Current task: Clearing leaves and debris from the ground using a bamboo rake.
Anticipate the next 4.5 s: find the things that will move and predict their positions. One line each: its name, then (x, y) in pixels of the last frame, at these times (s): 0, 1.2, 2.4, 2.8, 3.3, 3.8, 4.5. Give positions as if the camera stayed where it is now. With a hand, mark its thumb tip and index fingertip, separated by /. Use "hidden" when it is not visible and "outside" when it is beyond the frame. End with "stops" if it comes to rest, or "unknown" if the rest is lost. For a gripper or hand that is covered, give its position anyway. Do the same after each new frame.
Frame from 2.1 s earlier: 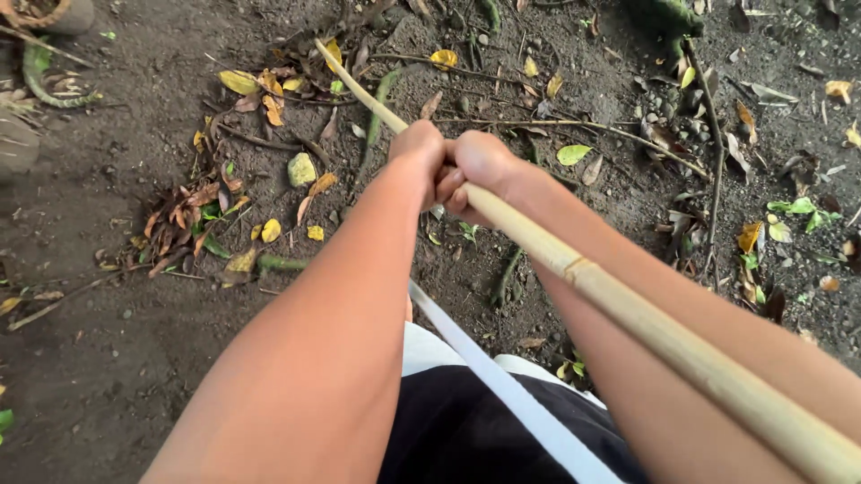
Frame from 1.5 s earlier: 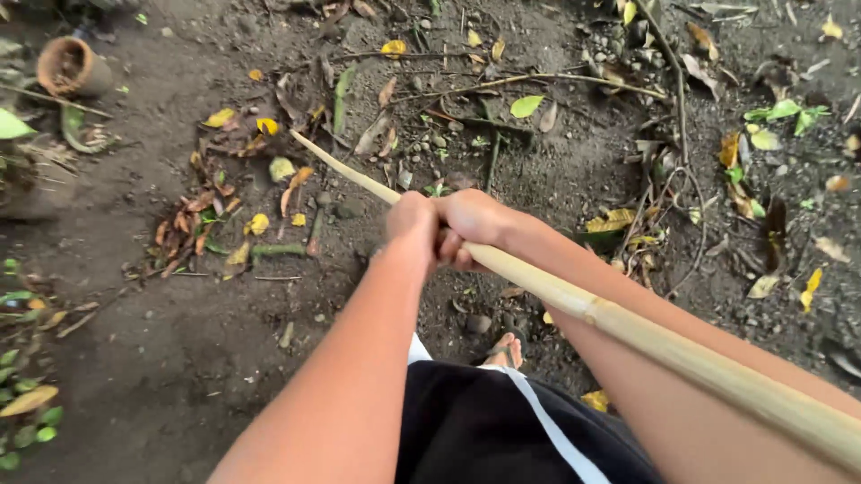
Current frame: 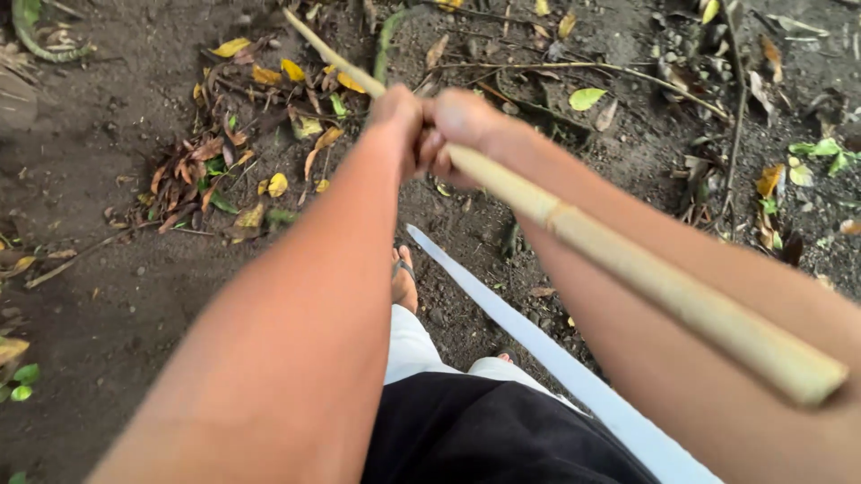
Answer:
bamboo rake: (484, 171) (425, 214) (600, 282) (660, 341) (417, 266) (238, 224) (523, 180)
pile of brown and yellow leaves: (199, 172) (199, 172) (199, 172) (199, 172) (199, 172) (215, 179) (285, 210)
left hand: (420, 104)/(431, 121) (314, 150)/(339, 167) (505, 215)/(527, 237) (567, 270)/(589, 283) (296, 242)/(316, 247) (126, 252)/(154, 251) (411, 186)/(434, 187)
right hand: (419, 110)/(420, 126) (320, 169)/(334, 198) (519, 233)/(534, 262) (597, 308)/(554, 269) (308, 275)/(293, 288) (129, 272)/(148, 282) (427, 192)/(437, 212)

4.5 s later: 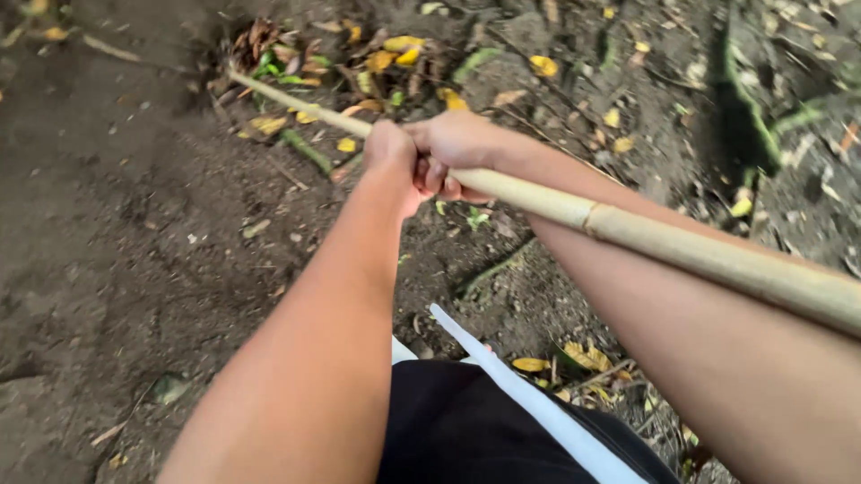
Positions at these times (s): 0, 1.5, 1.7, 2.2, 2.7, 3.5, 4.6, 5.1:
bamboo rake: (491, 184) (422, 177) (514, 201) (738, 354) (679, 298) (411, 53) (617, 423) (555, 261)
pile of brown and yellow leaves: (276, 60) (367, 97) (367, 97) (566, 206) (561, 199) hidden (533, 275) (347, 101)
left hand: (400, 134)/(417, 145) (326, 152)/(347, 158) (417, 169)/(436, 176) (635, 279)/(654, 291) (596, 214)/(611, 229) outside/(350, 13) (561, 323)/(574, 338) (483, 165)/(499, 179)
right hand: (405, 136)/(402, 156) (334, 161)/(330, 182) (430, 182)/(426, 204) (671, 307)/(657, 315) (632, 243)/(600, 234) (326, 9)/(336, 27) (581, 364)/(545, 332) (491, 184)/(481, 206)

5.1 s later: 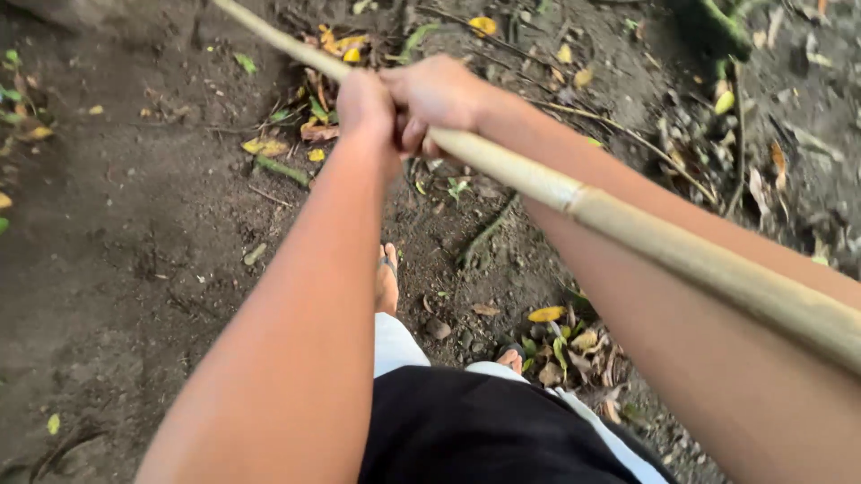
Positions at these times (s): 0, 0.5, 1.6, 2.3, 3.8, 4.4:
bamboo rake: (478, 152) (424, 29) (574, 417) (500, 282) (674, 451) (576, 385)
pile of brown and yellow leaves: (312, 105) (312, 105) (365, 161) (330, 179) (495, 260) (417, 255)
left hand: (384, 79)/(402, 87) outside (510, 312)/(526, 325) (435, 176)/(443, 191) (590, 348)/(606, 362) (484, 290)/(501, 298)
right hand: (380, 83)/(382, 110) outside (526, 337)/(499, 323) (430, 205)/(409, 170) (622, 391)/(582, 349) (507, 331)/(469, 291)

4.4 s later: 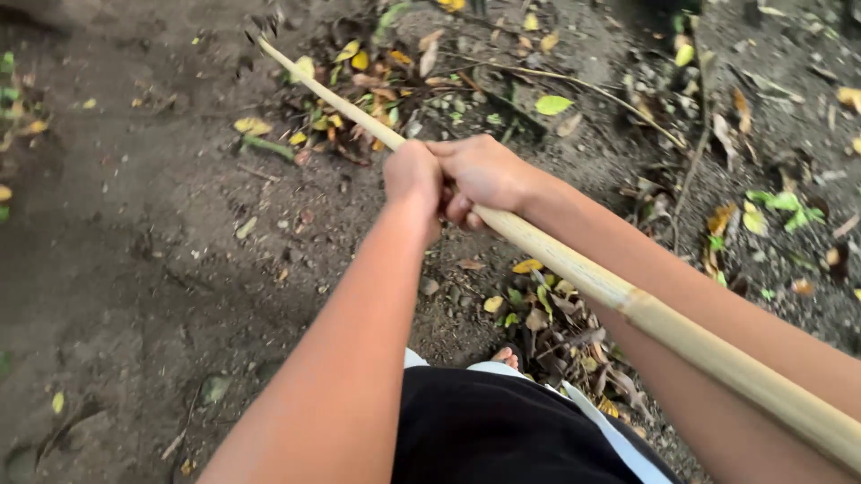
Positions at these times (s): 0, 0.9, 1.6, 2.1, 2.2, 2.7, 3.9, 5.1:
bamboo rake: (511, 229) (495, 256) (620, 402) (462, 291) (429, 260) (423, 245) (540, 364) (450, 211)
pile of brown and yellow leaves: (352, 101) (352, 115) (360, 121) stops
left hand: (426, 154)/(442, 161) (419, 198)/(432, 208) (543, 300)/(555, 321) (377, 202)/(394, 223) (350, 186)/(366, 202) (345, 177)/(367, 183) (470, 244)/(489, 265) (415, 132)/(422, 142)
right hand: (440, 171)/(407, 146) (417, 201)/(423, 223) (560, 348)/(520, 310) (388, 236)/(360, 224) (355, 207)/(342, 215) (346, 195)/(337, 209) (484, 294)/(456, 259) (414, 130)/(405, 147)

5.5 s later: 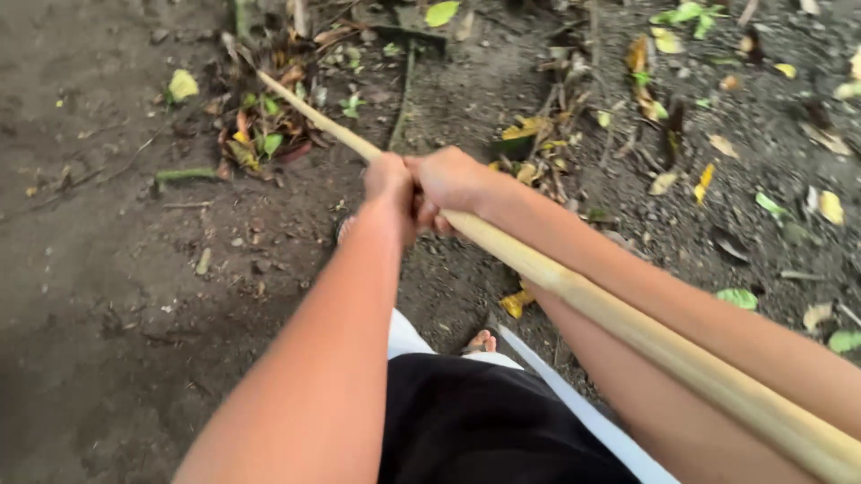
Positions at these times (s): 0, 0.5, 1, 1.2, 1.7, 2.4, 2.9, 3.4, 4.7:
bamboo rake: (482, 234) (537, 294) (378, 155) (339, 105) (364, 151) (533, 336) (425, 274) (378, 218) (502, 255)
left hand: (406, 163)/(419, 172) (438, 197)/(465, 215) (281, 72)/(300, 92) (246, 38)/(255, 59) (285, 90)/(304, 102) (436, 232)/(464, 258) (325, 201)/(345, 216) (294, 170)/(307, 176) (403, 172)/(422, 185)
right hand: (405, 158)/(403, 193) (465, 237)/(435, 208) (286, 86)/(277, 106) (239, 47)/(240, 69) (275, 87)/(272, 113) (465, 274)/(439, 246) (343, 231)/(309, 213) (282, 172)/(276, 190) (428, 206)/(393, 183)

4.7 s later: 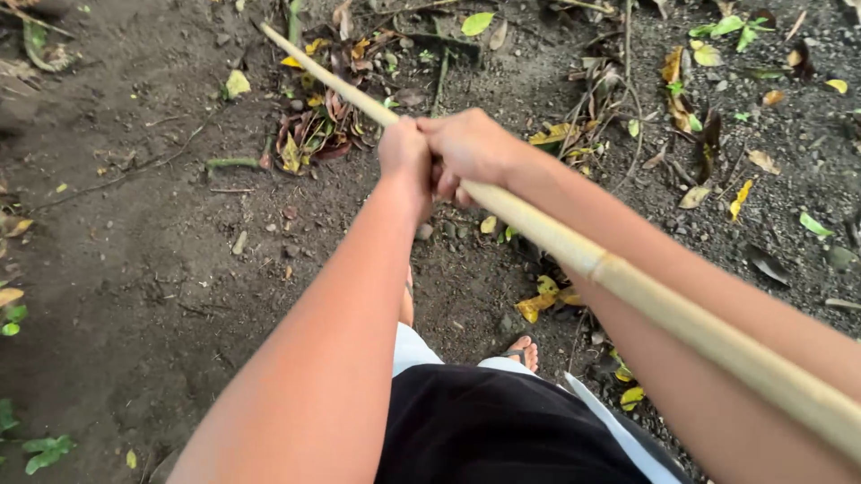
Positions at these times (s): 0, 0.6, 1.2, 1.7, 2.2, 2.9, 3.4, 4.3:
bamboo rake: (500, 203) (458, 156) (564, 356) (541, 319) (478, 113) (434, 90) (512, 311) (445, 314)
pile of brown and yellow leaves: (320, 124) (320, 124) (338, 124) (329, 119) (329, 119) (329, 119) (334, 128) (256, 210)
left hand: (413, 121)/(430, 133) (403, 95)/(408, 105) (507, 248)/(518, 267) (479, 210)/(492, 229) (394, 18)/(411, 42) (378, 25)/(394, 40) (464, 213)/(477, 228) (381, 217)/(393, 232)
right hand: (430, 142)/(401, 123) (398, 87)/(385, 114) (518, 262)/(494, 269) (489, 245)/(467, 212) (399, 41)/(381, 35) (376, 14)/(365, 32) (464, 209)/(456, 261) (369, 251)/(350, 229)

